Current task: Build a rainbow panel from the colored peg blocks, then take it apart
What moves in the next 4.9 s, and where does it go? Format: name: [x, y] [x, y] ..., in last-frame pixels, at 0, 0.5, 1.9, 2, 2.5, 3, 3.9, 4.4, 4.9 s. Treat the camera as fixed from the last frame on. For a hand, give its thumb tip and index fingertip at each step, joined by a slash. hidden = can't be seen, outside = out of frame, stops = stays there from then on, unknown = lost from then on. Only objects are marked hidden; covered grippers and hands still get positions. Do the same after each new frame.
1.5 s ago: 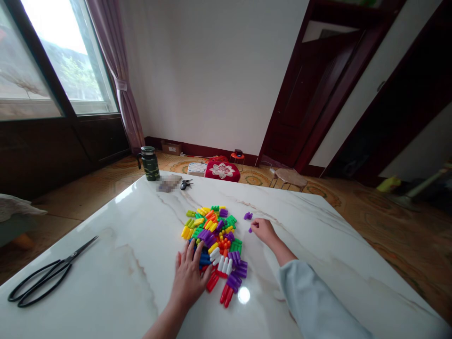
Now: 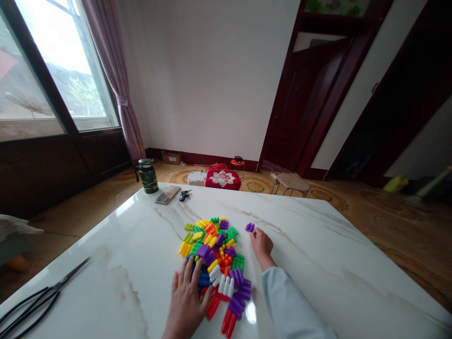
purple peg block: [220, 239] [220, 239] hidden hidden [244, 239] [260, 252] [258, 227] stops
right hand: [252, 233]/[253, 235] [252, 232]/[253, 234] [226, 243]/[217, 229] [224, 240]/[215, 229] [244, 246]/[244, 244] [257, 255]/[260, 249] [257, 232]/[256, 225] [258, 231]/[255, 224] [257, 231]/[254, 222]

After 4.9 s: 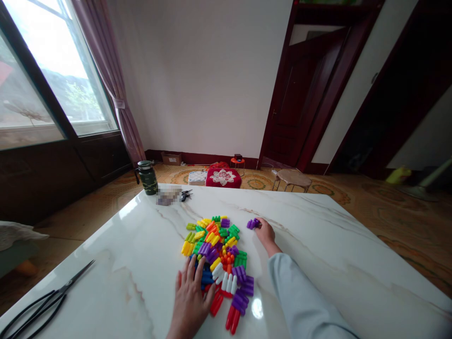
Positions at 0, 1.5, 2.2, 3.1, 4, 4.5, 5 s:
purple peg block: [257, 223] [257, 225] [253, 238] [254, 229] [251, 225] stops
right hand: [258, 228]/[255, 219] [258, 229]/[258, 223] [256, 241]/[253, 237] [254, 232]/[252, 227] [249, 229]/[251, 232] stops

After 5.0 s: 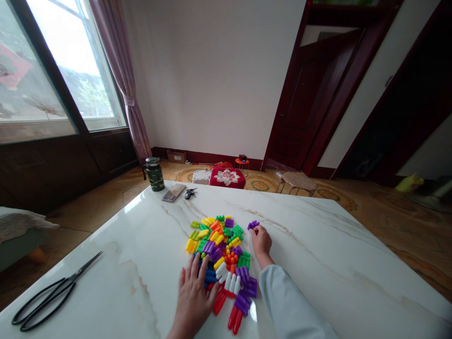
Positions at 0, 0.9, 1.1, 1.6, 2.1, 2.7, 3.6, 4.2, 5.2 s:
right hand: [252, 229]/[253, 233] [253, 228]/[252, 228] [250, 229]/[252, 226] [252, 230]/[252, 228] [248, 233]/[247, 228] [249, 232]/[249, 230] [257, 234]/[257, 230] [257, 235]/[256, 231] [242, 250]/[243, 245]

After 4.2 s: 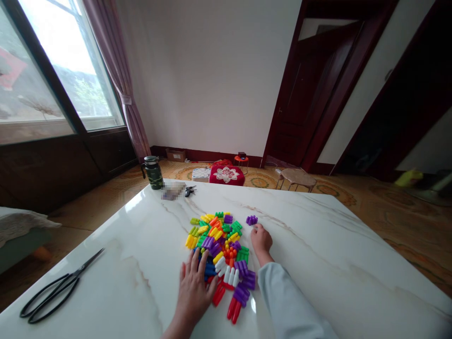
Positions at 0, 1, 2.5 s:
purple peg block: [237, 246] [240, 239] [266, 231]
right hand: [256, 230]/[255, 226] [241, 245]/[242, 240] [265, 234]/[265, 227]

